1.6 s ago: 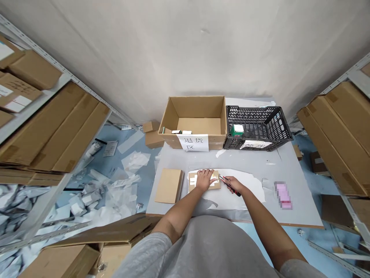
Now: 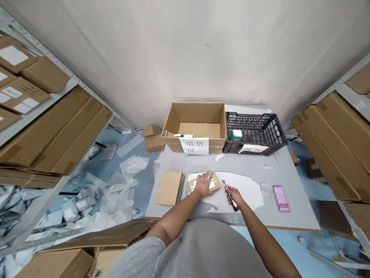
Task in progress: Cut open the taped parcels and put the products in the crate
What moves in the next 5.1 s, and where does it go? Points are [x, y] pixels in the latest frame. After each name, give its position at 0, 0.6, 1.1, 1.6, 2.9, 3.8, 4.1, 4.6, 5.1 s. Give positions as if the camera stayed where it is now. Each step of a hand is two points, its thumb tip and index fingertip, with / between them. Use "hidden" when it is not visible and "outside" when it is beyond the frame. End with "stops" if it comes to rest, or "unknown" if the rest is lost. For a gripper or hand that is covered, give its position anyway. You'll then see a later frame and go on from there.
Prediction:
red and black utility knife: [230, 197] [223, 197] [225, 187] [226, 190] [220, 188] [226, 194] [225, 194] [225, 191] [226, 190]
left hand: [215, 191]/[213, 172] [199, 199]/[208, 176] [207, 189]/[194, 177] [212, 183]/[212, 174] stops
right hand: [225, 187]/[227, 192] [215, 193]/[219, 192] [220, 186]/[222, 184] [221, 181]/[221, 182] [214, 184]/[218, 184] [221, 185]/[219, 185] [220, 185]/[219, 185] stops

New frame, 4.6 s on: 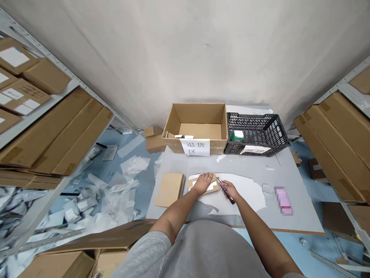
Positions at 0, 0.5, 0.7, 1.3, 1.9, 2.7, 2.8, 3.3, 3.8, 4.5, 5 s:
red and black utility knife: [226, 192] [228, 192] [229, 194] [229, 194] [231, 198] [222, 187] [222, 186] [226, 193] [229, 199] [229, 199] [226, 196]
left hand: [211, 182]/[213, 174] [211, 182]/[214, 174] [212, 183]/[214, 175] [210, 183]/[214, 177] [212, 183]/[214, 176] [212, 199]/[212, 186] [213, 199]/[212, 187] [215, 197]/[213, 188] [218, 197]/[213, 188] stops
right hand: [220, 182]/[220, 184] [221, 183]/[220, 185] [221, 186]/[221, 188] [223, 186]/[223, 188] [223, 189]/[224, 192] [214, 182]/[218, 182] [214, 182]/[218, 182] [223, 183]/[222, 187] [223, 191]/[224, 195] stops

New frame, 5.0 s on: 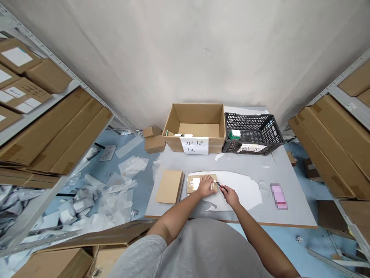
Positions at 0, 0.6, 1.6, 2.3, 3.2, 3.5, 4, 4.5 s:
left hand: [217, 192]/[213, 184] [214, 186]/[214, 185] [214, 186]/[213, 184] [215, 185]/[214, 184] [215, 186]/[213, 185] [214, 187]/[213, 185] [216, 188]/[213, 187] [211, 195]/[211, 185]

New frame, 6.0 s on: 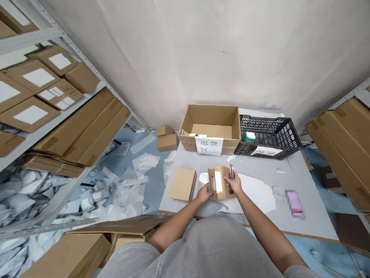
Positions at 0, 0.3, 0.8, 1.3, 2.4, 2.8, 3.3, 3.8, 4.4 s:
red and black utility knife: [232, 178] [239, 184] [237, 184] hidden [234, 188] [235, 185] [238, 185] [239, 184] [238, 179]
left hand: [213, 192]/[211, 185] [216, 187]/[217, 189] [214, 187]/[215, 187] [210, 187]/[207, 176] [216, 190]/[211, 181] [214, 182]/[211, 167] [215, 170]/[213, 173] [208, 174]/[208, 170] [206, 181]/[203, 186]
right hand: [224, 176]/[227, 173] [231, 185]/[237, 184] [233, 187]/[234, 184] unknown

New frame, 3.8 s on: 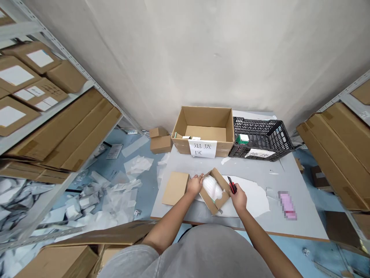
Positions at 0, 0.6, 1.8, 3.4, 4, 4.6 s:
red and black utility knife: [233, 188] [232, 182] [231, 194] [229, 183] [224, 185] [228, 187]
left hand: [202, 178]/[203, 174] [200, 186]/[197, 191] [207, 192]/[201, 178] [207, 190]/[195, 172] [205, 194]/[206, 177] [201, 191]/[208, 183]
right hand: [231, 190]/[232, 190] [230, 182]/[231, 183] [225, 198]/[227, 188] [223, 183]/[224, 180] [223, 190]/[222, 175] [230, 189]/[225, 178]

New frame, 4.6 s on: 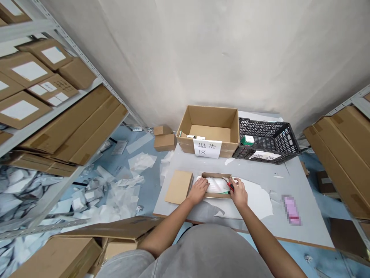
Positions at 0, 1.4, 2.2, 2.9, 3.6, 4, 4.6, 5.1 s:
red and black utility knife: [231, 188] [233, 193] [225, 193] [227, 187] [250, 186] [244, 191] [245, 195] [245, 195]
left hand: [204, 191]/[211, 183] [207, 198]/[205, 178] [209, 199]/[214, 174] [208, 193]/[212, 171] [212, 190]/[214, 181] [213, 190]/[215, 184] [208, 181]/[209, 182] [210, 192]/[212, 186]
right hand: [233, 190]/[229, 179] [232, 195]/[231, 185] [227, 197]/[222, 181] [229, 193]/[226, 176] [244, 181]/[247, 182] [245, 191]/[248, 186] [223, 189]/[219, 184] [224, 189]/[220, 184]

